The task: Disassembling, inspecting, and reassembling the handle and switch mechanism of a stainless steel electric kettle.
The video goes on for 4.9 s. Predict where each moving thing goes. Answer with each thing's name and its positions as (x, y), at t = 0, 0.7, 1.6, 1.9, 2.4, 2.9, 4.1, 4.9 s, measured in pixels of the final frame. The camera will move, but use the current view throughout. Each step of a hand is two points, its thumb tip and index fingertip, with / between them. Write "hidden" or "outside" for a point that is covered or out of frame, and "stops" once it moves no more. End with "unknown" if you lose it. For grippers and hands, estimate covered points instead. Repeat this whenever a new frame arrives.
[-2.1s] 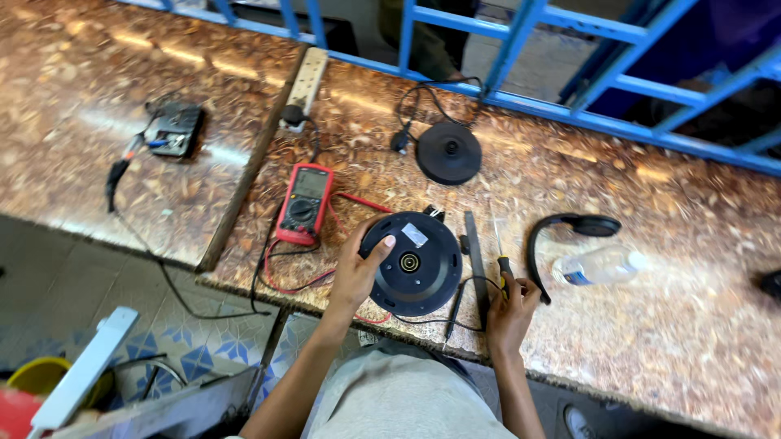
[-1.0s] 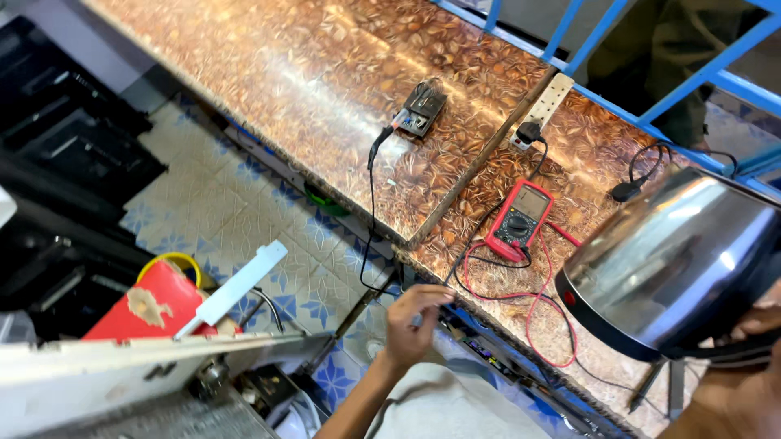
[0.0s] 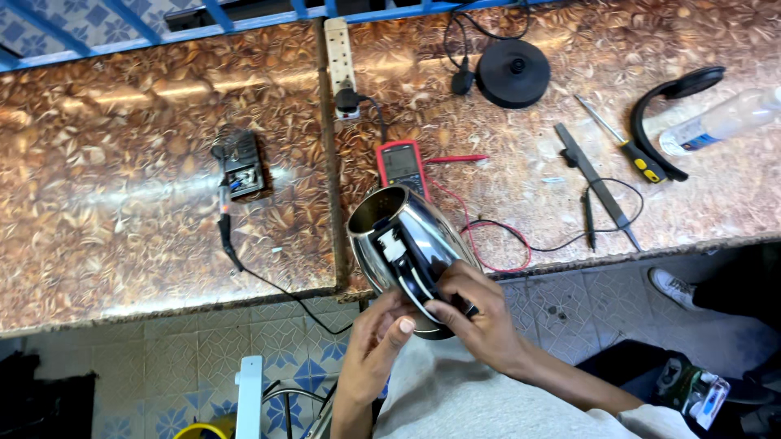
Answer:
stainless steel kettle body: (409, 254) (567, 118) (557, 124) (549, 128) (545, 134) (554, 130) (576, 110) (568, 114)
black kettle lid with curved handle cover: (653, 102) (653, 102) (675, 66) (603, 119) (574, 147) (579, 146) (634, 116) (634, 116)
small black switch lever: (569, 157) (569, 157) (569, 157) (569, 157) (569, 157) (569, 157) (569, 157) (643, 148)
left hand: (412, 318)/(431, 291) (553, 139)/(568, 132) (623, 173)/(622, 155) (620, 181)/(622, 160) (585, 173)/(606, 158) (597, 167)/(616, 157) (628, 170)/(631, 166) (610, 154)/(624, 144)
right hand: (429, 303)/(437, 301) (647, 127)/(676, 106) (716, 97)/(752, 60) (653, 153)/(682, 125) (609, 176)/(633, 158) (625, 171)/(647, 156) (607, 145)/(612, 139) (660, 144)/(666, 129)

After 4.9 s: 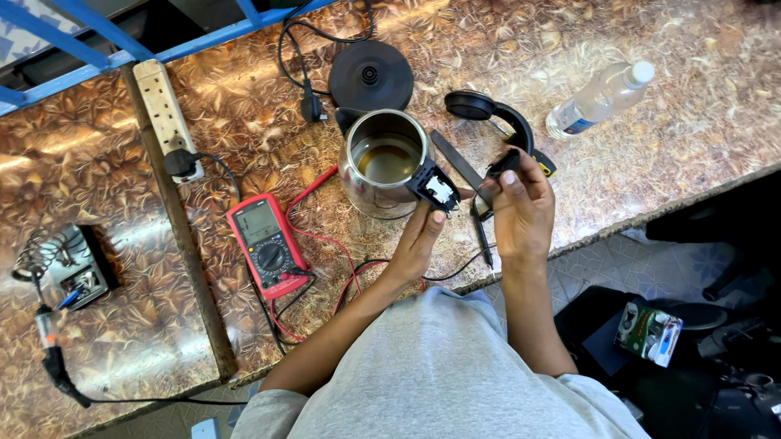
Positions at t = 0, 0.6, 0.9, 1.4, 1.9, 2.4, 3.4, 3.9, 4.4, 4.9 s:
stainless steel kettle body: (387, 166) (390, 165) (387, 164) (388, 163) (387, 163) (387, 161) (391, 157) (383, 154) (363, 147) (340, 133)
small black switch lever: (504, 165) (474, 183) (466, 185) (463, 189) (455, 188) (440, 181) (441, 179) (426, 196) (384, 241) (384, 247)
left hand: (440, 209)/(463, 186) (455, 209)/(461, 176) (455, 208)/(460, 177) (455, 209)/(460, 178) (456, 209)/(459, 178) (453, 208)/(457, 178) (451, 210)/(455, 178) (412, 205)/(443, 181) (350, 185)/(389, 169) (315, 173)/(363, 153)
right hand: (505, 173)/(512, 151) (468, 190)/(487, 167) (464, 192)/(477, 171) (462, 194)/(473, 176) (453, 190)/(461, 174) (451, 188)/(442, 164) (447, 184)/(442, 170) (444, 193)/(425, 181) (456, 196)/(443, 187) (372, 258)/(366, 242)

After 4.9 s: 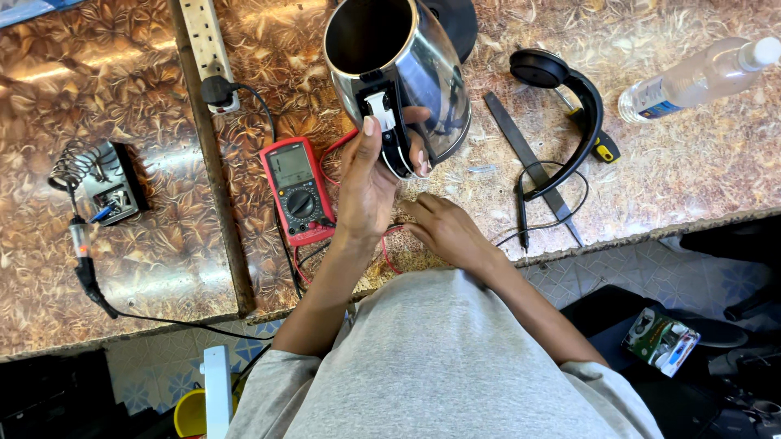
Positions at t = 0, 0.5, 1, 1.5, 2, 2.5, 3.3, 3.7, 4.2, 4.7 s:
stainless steel kettle body: (400, 79) (373, 93) (430, 112) (432, 119) (403, 124) (371, 135) (356, 152) (349, 150) (347, 151) (360, 139)
small black switch lever: (425, 215) (423, 222) (563, 193) (555, 215) (543, 202) (548, 221) (530, 233) (517, 236) (510, 230) (499, 224)
left hand: (367, 121)/(420, 107) (329, 143)/(386, 120) (429, 181)/(471, 154) (472, 207)/(509, 188) (479, 200)/(510, 192) (486, 211)/(490, 215) (491, 216)/(498, 207) (477, 219)/(482, 221) (480, 220)/(480, 226) (474, 213)/(475, 219)
right hand: (403, 223)/(399, 206) (421, 225)/(410, 211) (547, 209)/(559, 160) (530, 203)/(543, 184) (550, 194)/(547, 168) (544, 200)/(577, 190) (513, 211)/(555, 215) (522, 224)/(550, 208) (508, 218)/(528, 207) (500, 208)/(513, 176)

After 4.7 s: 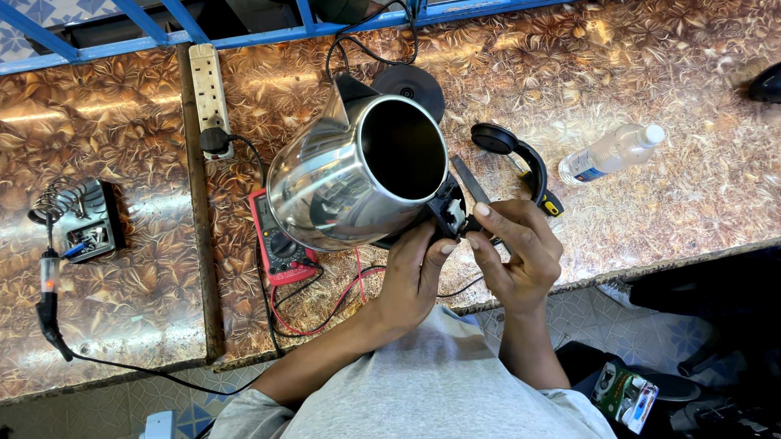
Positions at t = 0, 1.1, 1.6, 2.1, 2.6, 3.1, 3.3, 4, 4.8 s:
stainless steel kettle body: (358, 174) (373, 176) (348, 177) (317, 202) (324, 202) (324, 205) (335, 206) (335, 202) (346, 196)
small black switch lever: (472, 226) (473, 219) (531, 163) (475, 185) (477, 186) (529, 174) (496, 186) (481, 189) (480, 187)
left hand: (450, 236)/(451, 244) (441, 232)/(459, 240) (394, 252)/(436, 240) (379, 258)/(375, 199) (381, 255)/(380, 195) (370, 243)/(371, 191) (375, 240)/(377, 194) (381, 238)/(385, 187) (390, 229)/(395, 189)
right hand: (471, 231)/(480, 204) (467, 232)/(484, 199) (541, 163)/(530, 175) (483, 183)/(474, 189) (485, 185)/(475, 189) (539, 174)/(528, 178) (505, 188)/(496, 193) (490, 189)/(481, 196) (489, 185)/(481, 197)

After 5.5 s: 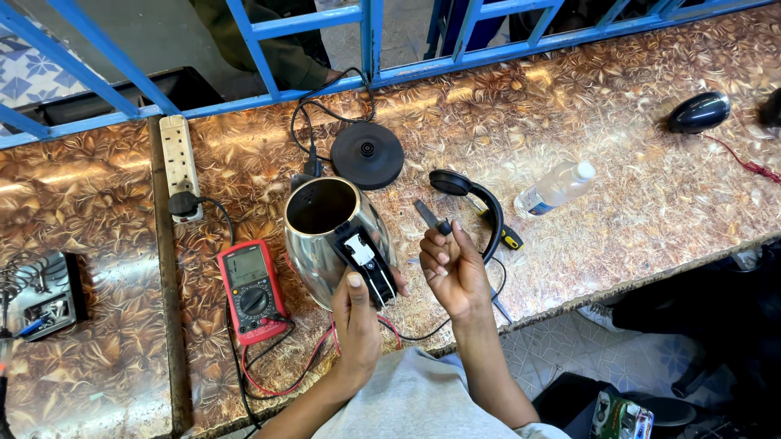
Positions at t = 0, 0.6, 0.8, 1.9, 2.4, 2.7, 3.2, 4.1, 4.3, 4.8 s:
stainless steel kettle body: (337, 240) (352, 249) (349, 247) (346, 244) (347, 244) (345, 243) (343, 240) (347, 240) (345, 244) (348, 246)
small black switch lever: (444, 227) (429, 233) (435, 235) (437, 241) (397, 239) (386, 239) (491, 197) (437, 215) (414, 230) (418, 210)
left hand: (352, 279)/(377, 240) (366, 276)/(398, 278) (356, 278)/(389, 273) (361, 265)/(395, 259) (370, 265)/(392, 246) (368, 262)/(389, 241) (362, 266)/(383, 235) (368, 265)/(391, 235) (369, 267)/(401, 265) (365, 271)/(393, 255)
right hand: (453, 225)/(448, 239) (434, 231)/(427, 232) (438, 234)/(434, 240) (447, 235)/(438, 222) (403, 244)/(404, 210) (389, 246)/(383, 224) (494, 213)/(498, 196) (440, 226)/(441, 209) (419, 239)/(420, 222) (428, 207)/(434, 234)

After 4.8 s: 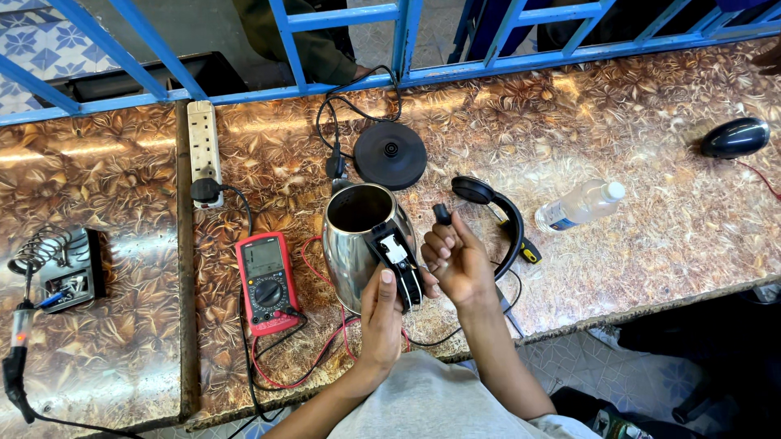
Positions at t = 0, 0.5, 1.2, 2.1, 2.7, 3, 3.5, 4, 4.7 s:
stainless steel kettle body: (370, 246) (365, 245) (364, 248) (370, 242) (366, 241) (366, 240) (360, 242) (349, 242) (365, 246)
small black switch lever: (442, 215) (438, 225) (415, 242) (408, 241) (404, 244) (405, 244) (394, 254) (357, 257) (375, 276)
left hand: (386, 273)/(415, 259) (386, 268)/(420, 265) (397, 266)/(421, 252) (413, 269)/(427, 248) (404, 262)/(424, 244) (406, 265)/(426, 247) (383, 268)/(414, 256) (360, 269)/(390, 260) (374, 278)/(414, 298)
right hand: (452, 212)/(455, 241) (449, 234)/(445, 213) (429, 252)/(423, 246) (412, 252)/(414, 245) (420, 252)/(411, 241) (421, 254)/(412, 243) (433, 262)/(425, 242) (432, 260)/(424, 253) (486, 239)/(481, 233)

